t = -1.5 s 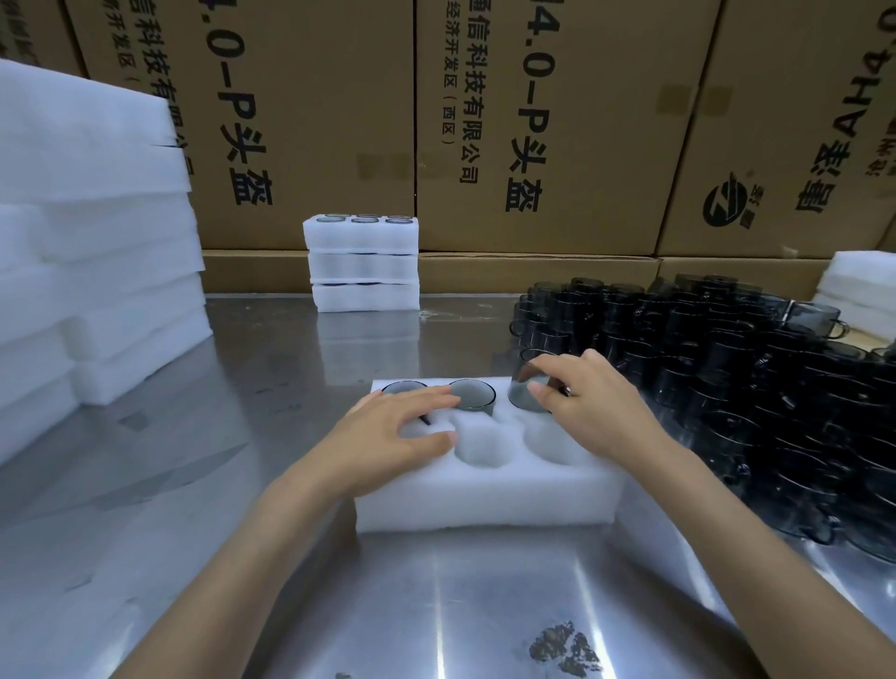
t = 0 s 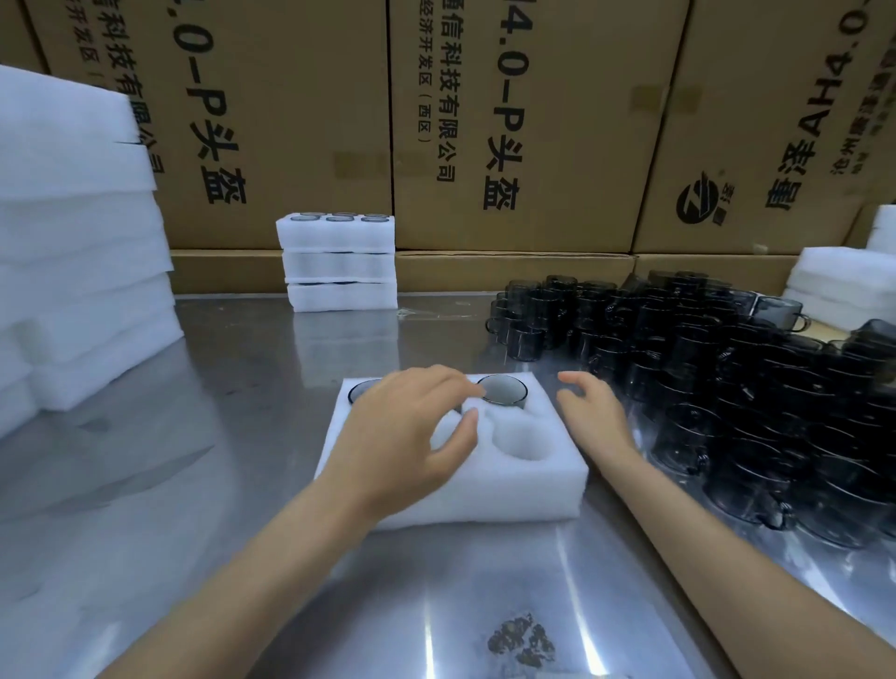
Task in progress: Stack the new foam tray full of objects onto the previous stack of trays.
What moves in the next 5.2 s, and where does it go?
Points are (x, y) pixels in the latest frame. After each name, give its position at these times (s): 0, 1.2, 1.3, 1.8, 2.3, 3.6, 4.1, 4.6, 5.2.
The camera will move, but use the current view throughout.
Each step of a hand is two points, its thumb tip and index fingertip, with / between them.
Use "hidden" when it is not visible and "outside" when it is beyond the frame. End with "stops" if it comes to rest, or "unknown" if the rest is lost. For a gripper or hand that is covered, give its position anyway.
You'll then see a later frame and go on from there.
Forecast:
white foam tray: (459, 455) (448, 461) (447, 460) (437, 461) (437, 461) (437, 461) (441, 461) (445, 465) (452, 450)
smoky black glass cup: hidden (555, 382) (551, 384) (483, 355) (361, 391) (338, 436) (345, 454) (358, 445) (358, 445)
left hand: (471, 405)/(481, 399) (366, 413)/(394, 427) (365, 412)/(393, 427) (355, 399)/(366, 368) (342, 381)/(366, 390) (309, 439)/(342, 388) (327, 454)/(355, 419) (349, 462)/(371, 433) (392, 486)/(374, 461)
right hand: (565, 392)/(555, 371) (537, 383)/(566, 368) (537, 387)/(565, 381) (462, 344)/(498, 332) (358, 393)/(378, 344) (324, 441)/(364, 371) (335, 461)/(358, 403) (464, 364)/(453, 339) (653, 366)/(660, 332)

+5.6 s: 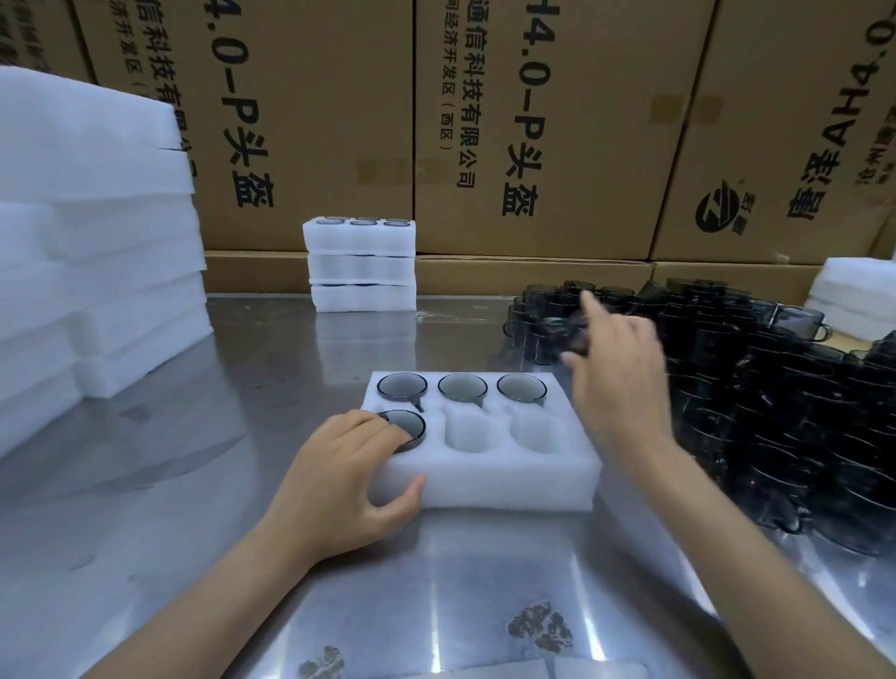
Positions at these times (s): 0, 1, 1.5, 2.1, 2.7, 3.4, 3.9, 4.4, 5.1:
white foam tray: (473, 445) (471, 447) (469, 447) (469, 446) (476, 446) (458, 453) (440, 443) stops
smoky black glass cup: (571, 340) (462, 405) (467, 414) (468, 431) (434, 424) stops
smoky black glass cup: hidden hidden hidden hidden (656, 398) (610, 424) (510, 395) (503, 411) (500, 427)
left hand: (418, 477)/(401, 455) (422, 477)/(410, 455) (423, 478)/(412, 454) (456, 490)/(459, 433) (440, 479)/(451, 441) (424, 491)/(429, 454) (410, 477)/(408, 447) (410, 477)/(410, 446) (487, 471)/(490, 425)
right hand: (564, 353)/(588, 294) (434, 425)/(445, 367) (444, 435)/(447, 391) (462, 439)/(449, 399) (632, 405)/(650, 382) (574, 413)/(600, 408) (515, 405)/(503, 361) (515, 421)/(484, 398) (496, 415)/(476, 389)

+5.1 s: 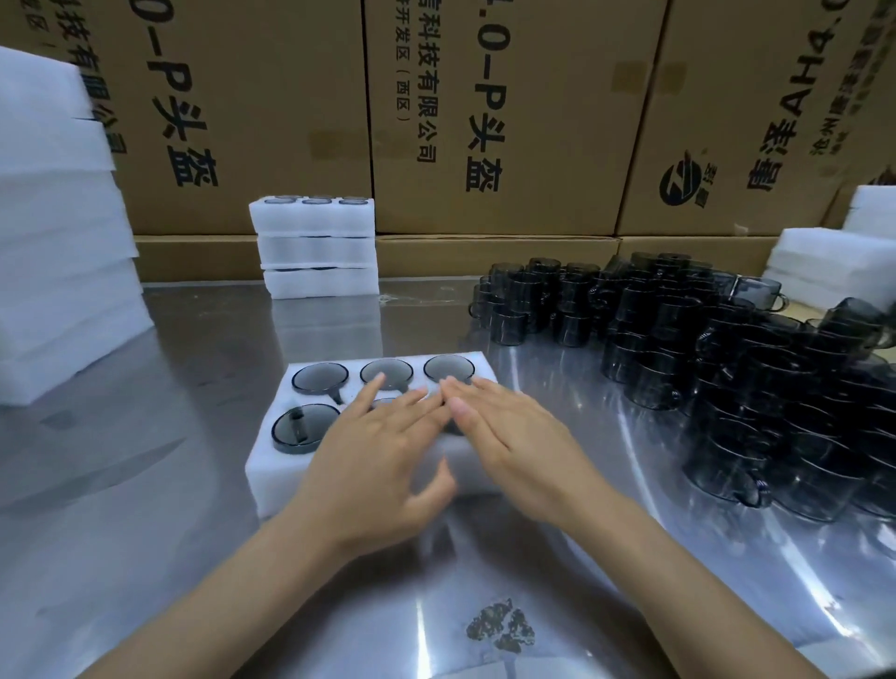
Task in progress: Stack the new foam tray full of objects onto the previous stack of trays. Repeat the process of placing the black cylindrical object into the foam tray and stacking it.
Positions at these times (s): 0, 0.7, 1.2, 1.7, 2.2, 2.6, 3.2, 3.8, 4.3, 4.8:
white foam tray: (385, 434) (389, 432) (367, 326) (323, 216) (307, 178) stops
smoky black glass cup: (449, 370) (449, 370) (420, 275) (370, 189) (347, 160) hidden hidden hidden hidden hidden
smoky black glass cup: (305, 427) (305, 427) (295, 328) (271, 191) (268, 162) hidden hidden hidden hidden hidden
smoky black glass cup: (388, 410) (388, 410) (369, 324) (329, 203) (310, 164) hidden hidden hidden hidden hidden
smoky black glass cup: (459, 416) (460, 412) (436, 318) (379, 210) (348, 164) hidden hidden hidden hidden hidden
left hand: (443, 465)/(449, 414) (309, 410)/(309, 412) (302, 328)/(270, 305) (346, 354)/(330, 328) (333, 350)/(338, 351) (320, 333)/(328, 336) (325, 326)/(330, 330) (354, 365)/(344, 349) (338, 396)/(340, 395) (282, 444)/(281, 432)
right hand: (453, 405)/(433, 377) (480, 395)/(456, 418) (438, 327)/(433, 317) (374, 214)/(379, 220) (343, 160)/(362, 173) (343, 158)/(358, 173) (333, 184)/(367, 191) (367, 310)/(370, 302) (372, 393)/(345, 388) (362, 436)/(345, 443)

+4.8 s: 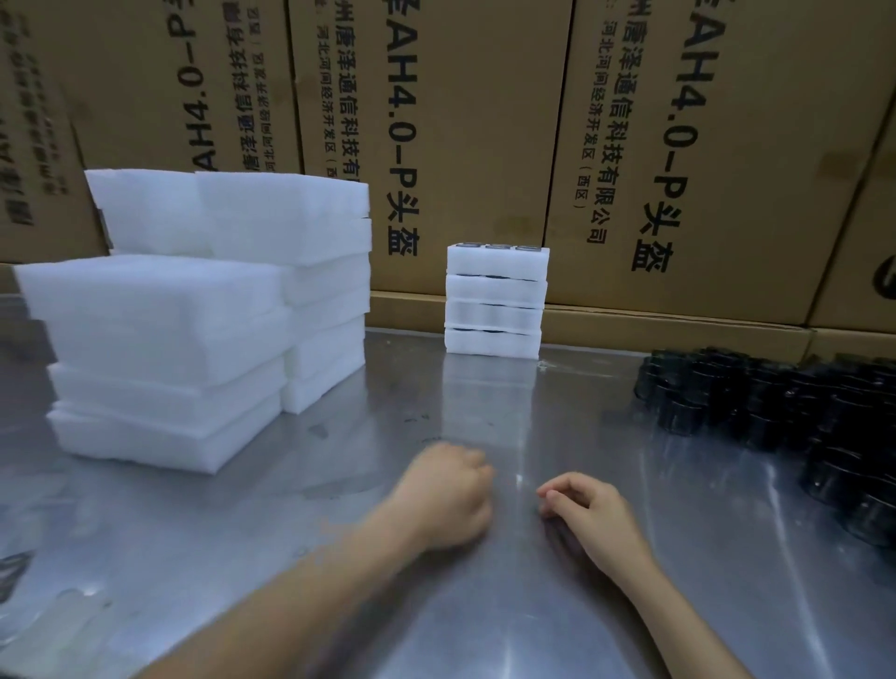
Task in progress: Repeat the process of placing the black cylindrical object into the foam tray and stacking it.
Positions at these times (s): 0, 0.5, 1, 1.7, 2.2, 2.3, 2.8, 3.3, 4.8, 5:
white foam tray: (151, 291) (141, 291) (204, 296) (592, 470) (620, 523) (619, 524) (631, 535) (638, 532) stops
smoky black glass cup: hidden hidden hidden hidden hidden hidden (720, 382) (707, 378) (572, 447) (571, 459)
left hand: (490, 491)/(483, 480) (251, 310)/(249, 287) (324, 298)/(338, 292) (564, 420)/(546, 368) (537, 433)/(566, 465) (537, 429)/(565, 459) (547, 459)/(547, 431) (547, 456)/(544, 432) (537, 441)/(549, 401) (550, 461)/(568, 421)
right hand: (549, 499)/(539, 503) (547, 493)/(537, 499) (548, 493)/(538, 499) (675, 441)/(642, 445) (740, 450)/(724, 515) (753, 458)/(738, 513) (707, 387)/(721, 362) (680, 370)/(698, 380) (581, 442)/(578, 396) (585, 460)/(571, 413)

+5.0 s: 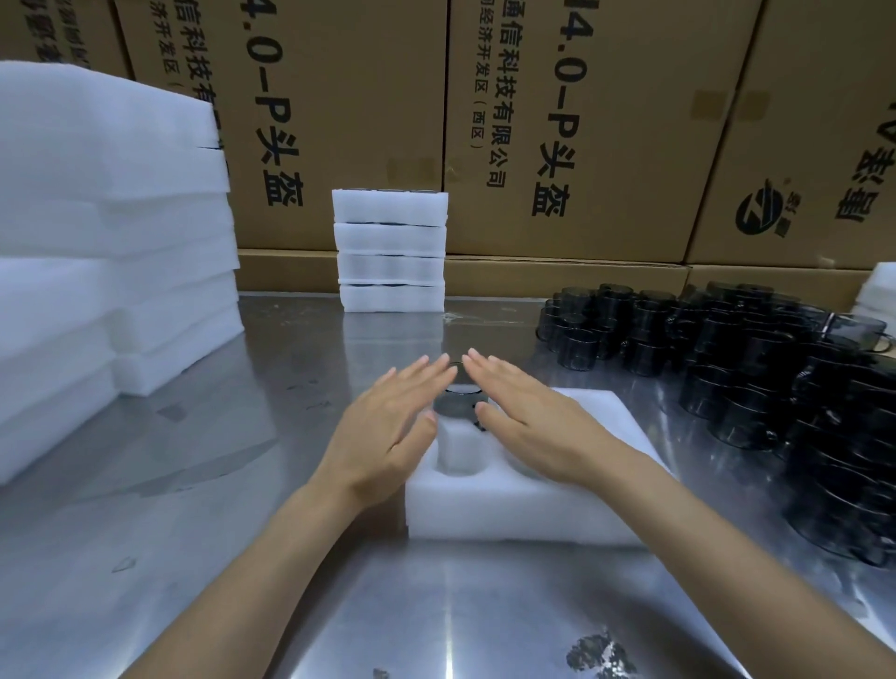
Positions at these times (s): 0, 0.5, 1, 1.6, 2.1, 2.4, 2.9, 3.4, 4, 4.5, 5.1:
white foam tray: (535, 469) (535, 469) (538, 465) (504, 442) (502, 443) (502, 444) (500, 452) stops
smoky black glass cup: (461, 403) (461, 402) (435, 390) stops
smoky black glass cup: hidden hidden hidden (587, 359) (586, 373) (602, 377) (520, 347) (502, 345) (502, 370) (495, 378) (490, 390)
left hand: (434, 408)/(455, 362) (426, 423)/(457, 384) (437, 439)/(456, 389) (404, 417)/(427, 378) (404, 417)/(428, 379) (403, 417)/(427, 378) (490, 376)/(478, 321) (494, 352)/(492, 326) (490, 389)/(501, 330) (478, 393)/(481, 341) (460, 404)/(490, 378)
right hand: (476, 402)/(461, 354) (472, 418)/(456, 379) (591, 374)/(600, 371) (576, 365)/(589, 346) (555, 367)/(598, 377) (585, 370)/(606, 348) (504, 320)/(527, 293) (497, 332)/(490, 315) (475, 359)/(487, 343) (476, 365)/(487, 350) (512, 392)/(487, 362)

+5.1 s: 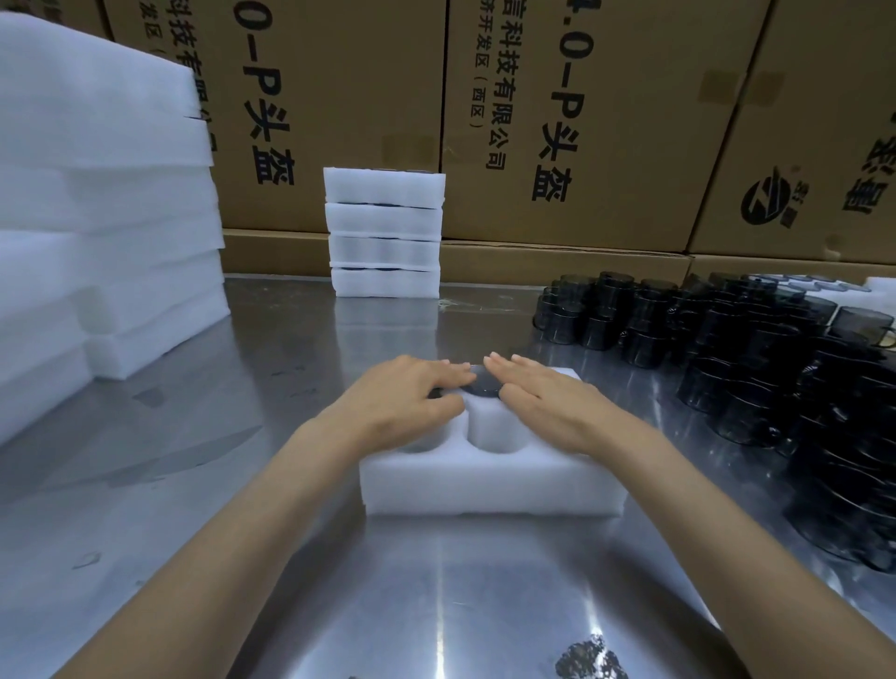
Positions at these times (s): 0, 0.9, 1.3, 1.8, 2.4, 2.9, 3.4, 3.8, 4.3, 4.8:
smoky black glass cup: hidden hidden (646, 299) (659, 289) (586, 310) (541, 335) (570, 355) (559, 370) (555, 382) (553, 384)
left hand: (451, 395)/(483, 368) (407, 359)/(418, 339) (413, 365)/(430, 350) (411, 364)/(430, 350) (421, 355)/(432, 326) (547, 348)/(545, 280) (555, 390)/(547, 324) (549, 400)/(548, 364) (539, 409)/(549, 375) (533, 389)/(524, 403)
right hand: (506, 383)/(481, 351) (592, 353)/(606, 331) (626, 309)/(645, 292) (666, 286)/(659, 275) (568, 333)/(569, 328) (554, 364)/(535, 353) (556, 354)/(573, 309) (541, 369)/(555, 327) (577, 387)/(556, 361) (593, 366)/(587, 353)

